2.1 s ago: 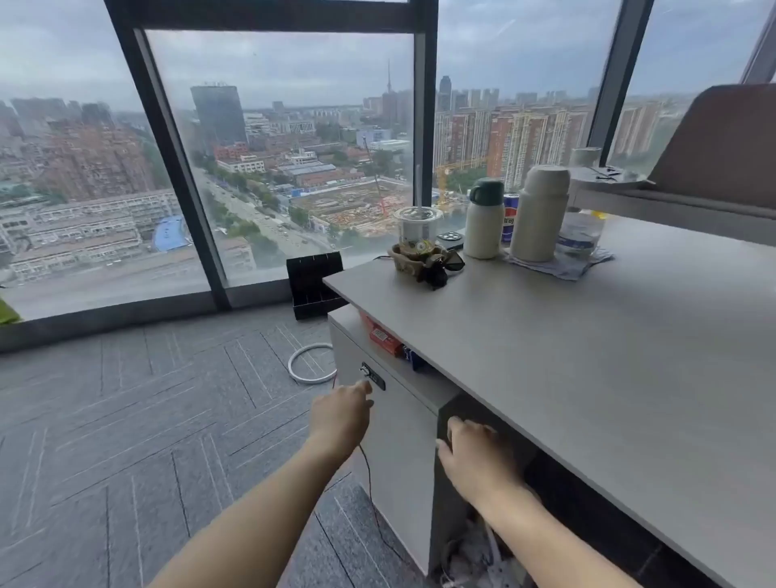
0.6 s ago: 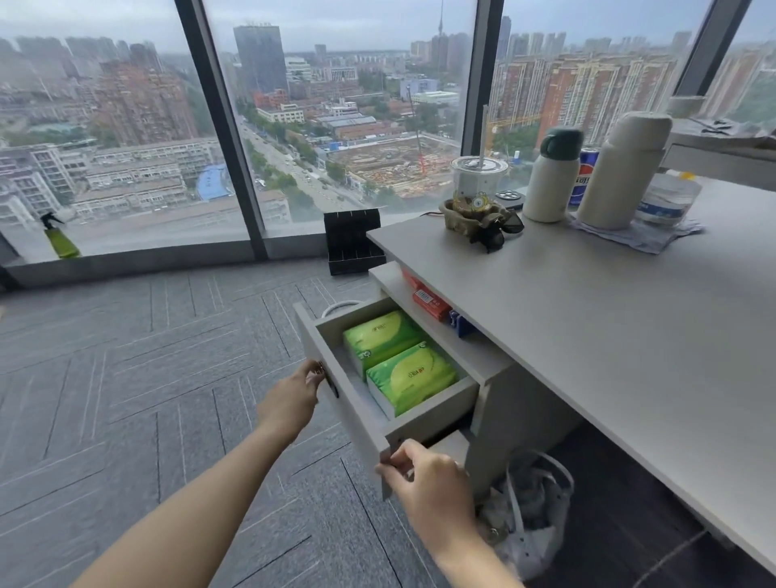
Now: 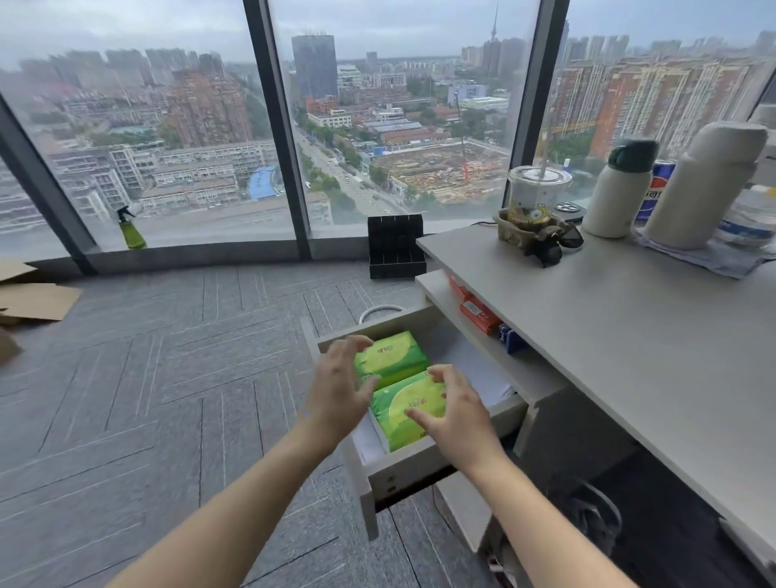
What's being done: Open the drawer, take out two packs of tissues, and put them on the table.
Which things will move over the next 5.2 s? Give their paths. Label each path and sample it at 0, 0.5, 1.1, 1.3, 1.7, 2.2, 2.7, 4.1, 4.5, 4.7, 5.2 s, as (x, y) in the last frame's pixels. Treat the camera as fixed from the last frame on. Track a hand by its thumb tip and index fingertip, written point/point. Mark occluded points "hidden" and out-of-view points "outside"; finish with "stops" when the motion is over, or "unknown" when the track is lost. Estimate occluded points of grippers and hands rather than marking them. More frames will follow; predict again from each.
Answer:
green tissue pack: (410, 409) (409, 405) (412, 325) (461, 269) (688, 310) (743, 366) stops
green tissue pack: (390, 359) (390, 359) (390, 359) (390, 359) (390, 359) (390, 359) (390, 359) (390, 298) (477, 248) (599, 275) outside
left hand: (383, 379)/(375, 345) (405, 430)/(363, 390) (401, 367)/(379, 315) (448, 318)/(401, 241) (667, 359)/(596, 252) (712, 384)/(668, 311) (457, 356)/(449, 326) (383, 328)/(348, 295) (468, 284)/(422, 226) (590, 318)/(551, 237) outside
right hand: (404, 406)/(425, 372) (430, 428)/(443, 393) (433, 356)/(446, 317) (471, 306)/(504, 245) (696, 360)/(771, 284) (754, 392)/outside (507, 357)/(497, 310) (412, 323)/(428, 286) (507, 283)/(545, 231) (635, 327)/(691, 276) outside

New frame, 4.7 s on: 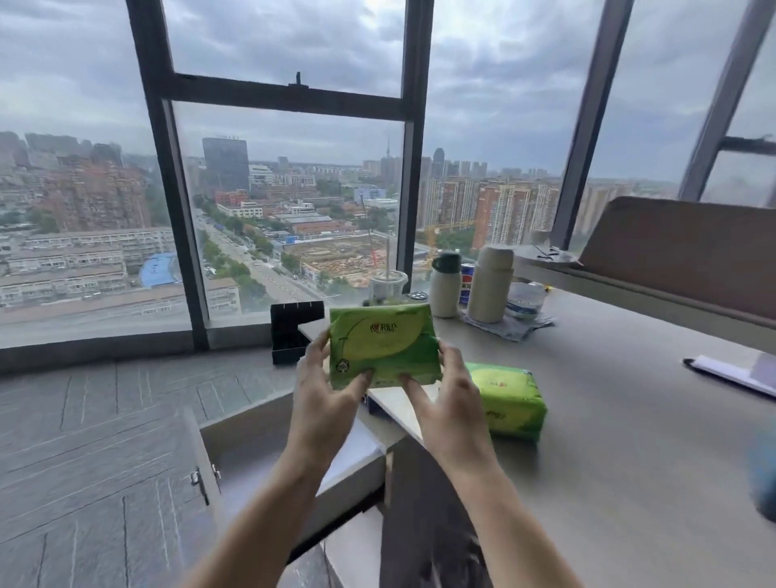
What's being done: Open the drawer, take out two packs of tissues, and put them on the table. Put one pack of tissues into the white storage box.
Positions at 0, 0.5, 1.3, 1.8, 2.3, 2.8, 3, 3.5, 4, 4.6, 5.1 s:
grey cabinet drawer: (209, 479) (209, 479) (209, 479) (209, 479) (227, 488) (301, 453) (320, 441) (343, 426) stops
green tissue pack: (384, 346) (561, 453) (551, 467) (551, 467) (551, 467) (551, 467) (551, 467) (551, 467) (551, 467) (551, 467) (614, 468)
left hand: (376, 372)/(346, 324) (561, 484)/(510, 414) (375, 455)/(370, 429) (199, 540)/(191, 521) (230, 536)/(240, 515) (321, 496)/(324, 461) (341, 484)/(343, 451) (370, 481)/(369, 440) (332, 442)/(345, 431) (519, 444)/(512, 417) (615, 496)/(595, 429)
right hand: (401, 375)/(429, 342) (582, 499)/(620, 469) (410, 477)/(419, 434) outside/(242, 561) (250, 564)/(249, 558) (348, 545)/(344, 505) (366, 550)/(361, 501) (387, 537)/(389, 490) (382, 490)/(373, 455) (580, 446)/(570, 408) (654, 506)/(667, 458)

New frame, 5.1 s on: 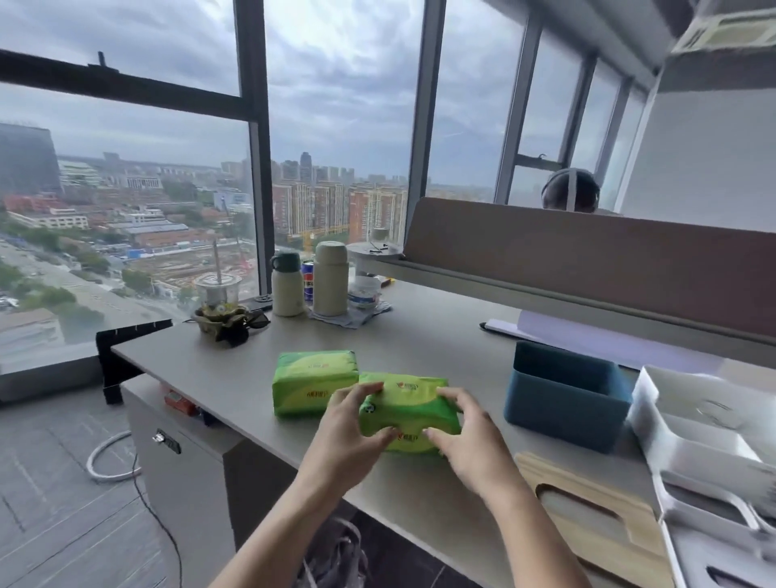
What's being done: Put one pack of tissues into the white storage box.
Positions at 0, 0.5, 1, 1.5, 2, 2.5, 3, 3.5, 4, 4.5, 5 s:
green tissue pack: (407, 412) (633, 351) (759, 383) (735, 403) (746, 405) stops
white slotted box lid: (721, 546) (721, 546) (721, 546) (721, 546) (721, 546) outside outside outside outside outside outside
left hand: (396, 431)/(383, 383) (622, 376)/(615, 324) (749, 391)/(760, 357) (729, 410)/(734, 389) (761, 436)/(753, 402) (725, 522)/(742, 499) (764, 498)/outside outside outside outside outside
right hand: (422, 431)/(433, 392) (658, 376)/(679, 340) outside outside outside outside outside outside outside outside outside

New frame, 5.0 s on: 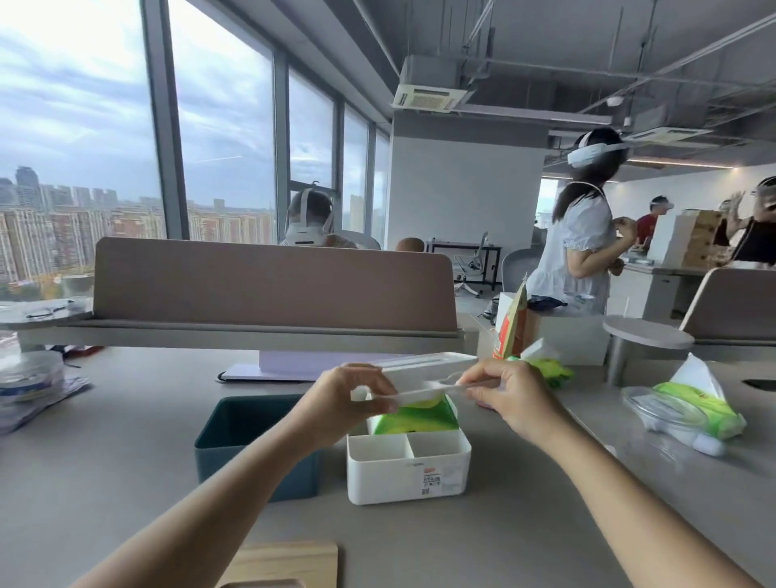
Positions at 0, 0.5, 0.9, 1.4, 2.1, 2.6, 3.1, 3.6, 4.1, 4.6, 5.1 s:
white slotted box lid: (415, 376) (404, 404) (404, 412) (402, 414) (404, 416) (407, 417) (407, 420) (406, 417) stops
left hand: (399, 403)/(395, 401) (383, 446)/(383, 440) (377, 450)/(378, 448) (370, 456)/(372, 455) (369, 461)/(364, 456) (390, 428)/(382, 383) (385, 425)/(375, 377) (389, 427)/(382, 392) (372, 426)/(384, 405) (346, 433)/(348, 382) outside
right hand: (461, 394)/(458, 386) (442, 442)/(438, 436) (442, 450)/(435, 442) (439, 453)/(429, 447) (440, 455)/(427, 452) (423, 416)/(423, 377) (427, 417)/(421, 381) (425, 414)/(427, 388) (440, 418)/(439, 405) (389, 427)/(387, 428) (37, 511)/(52, 476)

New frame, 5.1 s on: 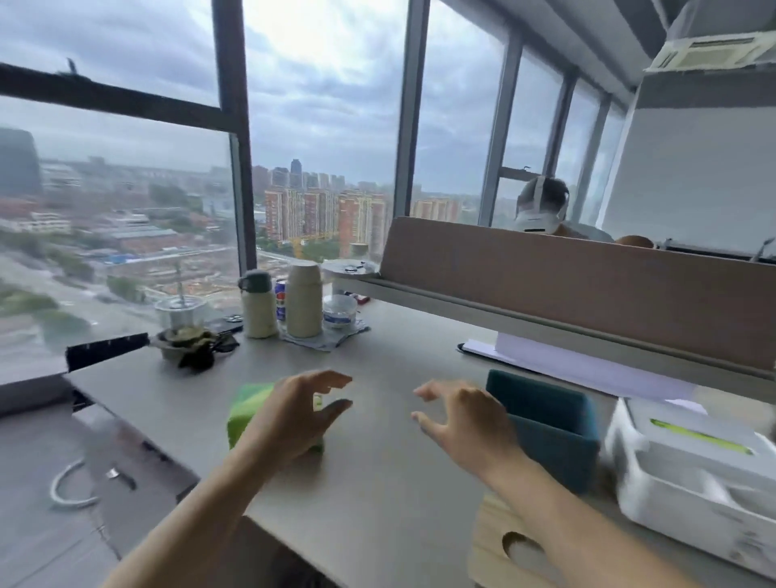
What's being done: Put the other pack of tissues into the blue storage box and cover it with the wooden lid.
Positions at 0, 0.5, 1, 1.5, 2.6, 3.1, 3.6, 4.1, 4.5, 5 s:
green tissue pack: (261, 415) (296, 420) (368, 368) (529, 373) (542, 412) stops
wooden slotted lid: (524, 552) (524, 552) (524, 552) (524, 552) (524, 552) (545, 568) (554, 496) (542, 401) (537, 396) (537, 405)
left hand: (352, 407)/(354, 383) (261, 422)/(241, 395) (344, 377)/(330, 337) (513, 372)/(507, 335) (532, 501)/(539, 461) outside/(512, 499) (510, 532)/(520, 430) (501, 416)/(510, 356) (504, 406)/(512, 358) (499, 415)/(507, 367)
right hand: (412, 413)/(414, 391) (295, 426)/(305, 386) (380, 387)/(387, 350) (556, 392)/(568, 357) (565, 499)/(556, 466) outside/(588, 537) (612, 581)/(604, 453) (579, 445)/(577, 367) (569, 432)/(565, 368) (571, 436)/(560, 373)

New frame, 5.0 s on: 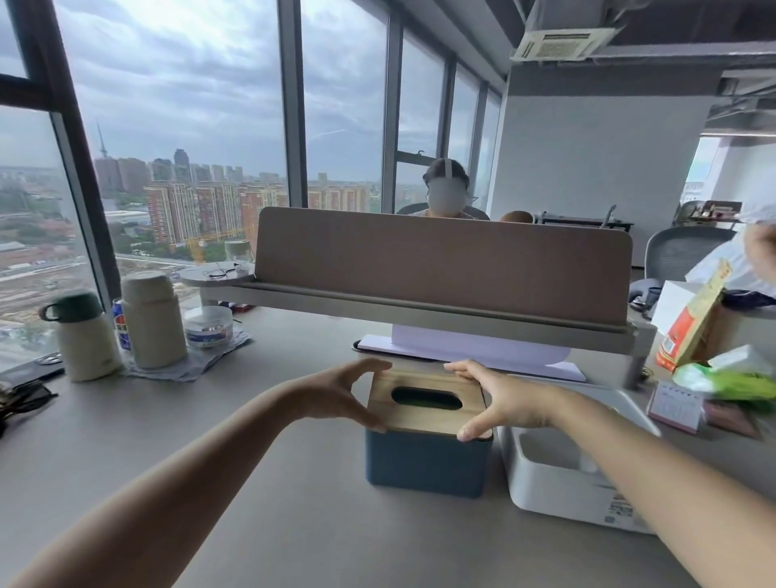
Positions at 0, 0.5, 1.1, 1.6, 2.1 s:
left hand: (382, 428)/(391, 368) (381, 429)/(388, 363) (387, 426)/(392, 369) (395, 412)/(386, 366) (402, 427)/(385, 382)
right hand: (455, 438)/(444, 366) (459, 434)/(446, 379) (453, 429)/(447, 381) (455, 413)/(447, 373) (476, 428)/(476, 403)

